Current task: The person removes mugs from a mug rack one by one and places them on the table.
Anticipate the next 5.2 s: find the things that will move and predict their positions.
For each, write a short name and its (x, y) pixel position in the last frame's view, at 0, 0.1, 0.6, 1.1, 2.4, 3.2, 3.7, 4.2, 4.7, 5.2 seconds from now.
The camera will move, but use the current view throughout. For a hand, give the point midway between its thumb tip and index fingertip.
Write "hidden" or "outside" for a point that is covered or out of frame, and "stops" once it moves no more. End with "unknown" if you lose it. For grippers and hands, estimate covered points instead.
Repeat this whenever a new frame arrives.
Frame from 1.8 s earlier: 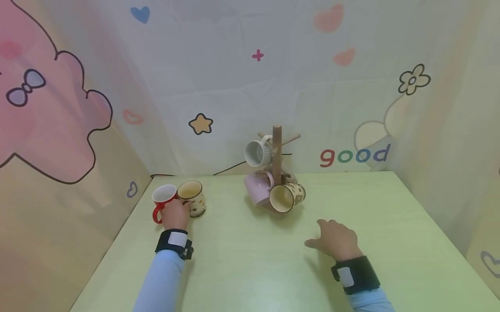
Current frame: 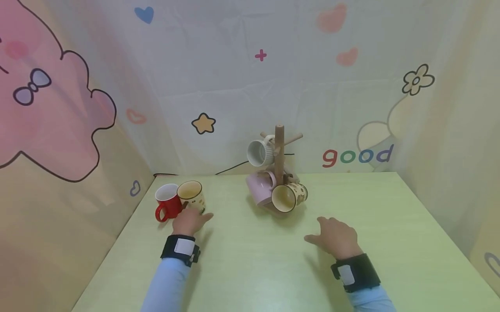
white ribbed mug: (261, 152) (261, 152) (261, 152) (261, 152) (261, 152) (263, 154) (264, 157) (266, 159) (267, 162) (269, 163)
left hand: (213, 214) (217, 213) (231, 199) (236, 181) (251, 151) (256, 145) (264, 140) (268, 142) (267, 146) (267, 149)
right hand: (312, 225) (312, 224) (309, 217) (301, 197) (276, 159) (282, 160) (288, 158) (291, 154) (293, 149) (294, 148)

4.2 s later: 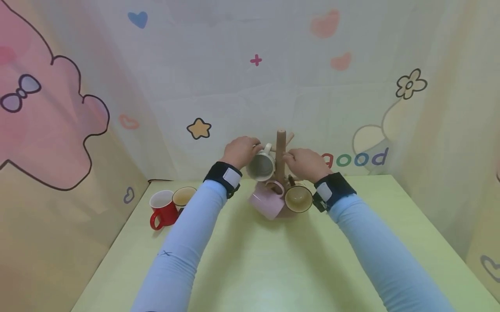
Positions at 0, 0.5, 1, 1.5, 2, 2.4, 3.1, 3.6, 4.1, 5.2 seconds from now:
white ribbed mug: (263, 164) (264, 167) (266, 168) (268, 170) (271, 170) (276, 171) (285, 172) (290, 172) stops
wooden mug rack: (280, 171) (280, 170) (279, 170) (279, 165) (278, 158) (279, 155) (281, 147) stops
left hand: (265, 147) (263, 151) (263, 154) (264, 156) (264, 160) (267, 161) (280, 158) (282, 158) (281, 159) (279, 162)
right hand: (287, 159) (289, 154) (290, 152) (291, 151) (291, 150) (292, 147) (295, 143) stops

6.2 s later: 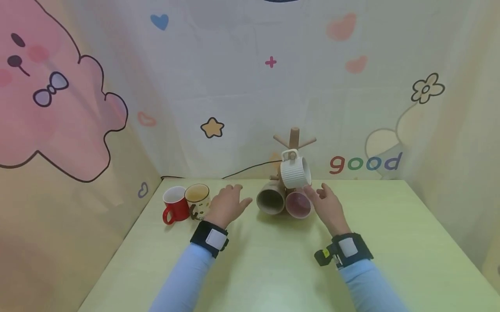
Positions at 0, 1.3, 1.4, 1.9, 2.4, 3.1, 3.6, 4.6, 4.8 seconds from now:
white ribbed mug: (295, 172) (295, 170) (295, 171) (296, 171) (296, 171) (304, 175) (306, 184) (290, 221) (287, 228)
left hand: (250, 192) (250, 215) (250, 216) (251, 216) (251, 218) (253, 219) (255, 223) (265, 227) (268, 231)
right hand: (315, 182) (297, 173) (297, 174) (298, 173) (299, 173) (307, 176) (310, 183) (291, 217) (290, 223)

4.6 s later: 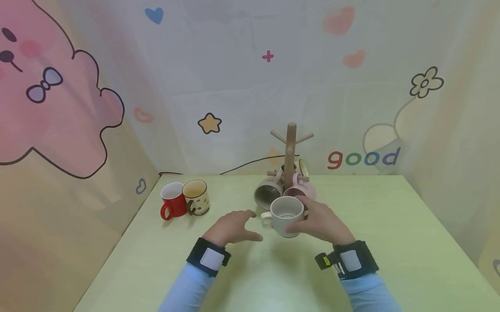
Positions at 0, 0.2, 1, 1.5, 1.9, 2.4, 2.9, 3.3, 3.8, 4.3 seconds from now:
white ribbed mug: (287, 216) (284, 223) (278, 229) (275, 228) (260, 225) (236, 205) (226, 196) (222, 198) stops
left hand: (262, 223) (265, 226) (268, 235) (264, 231) (249, 228) (234, 211) (227, 201) (224, 203) (225, 206) (224, 210)
right hand: (288, 212) (287, 218) (280, 222) (279, 221) (291, 225) (298, 230) stops

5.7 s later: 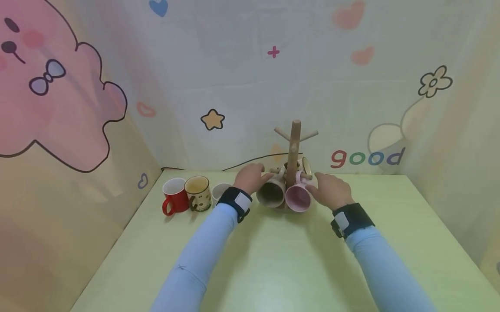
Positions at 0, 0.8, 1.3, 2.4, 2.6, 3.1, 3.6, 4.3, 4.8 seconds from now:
left hand: (270, 172) (275, 173) (276, 175) (283, 184) (284, 185) (286, 185) (286, 185) (282, 181) (274, 171)
right hand: (311, 180) (309, 179) (310, 177) (311, 168) (310, 168) (311, 167) (312, 167) (309, 172) (285, 185)

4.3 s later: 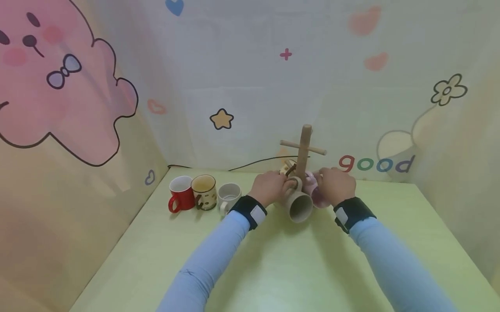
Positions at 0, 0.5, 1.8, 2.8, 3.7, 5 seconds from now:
left hand: (289, 184) (280, 174) (286, 168) (283, 172) (284, 174) (274, 186)
right hand: (316, 175) (292, 188) (302, 194) (315, 181) (320, 183) (329, 184)

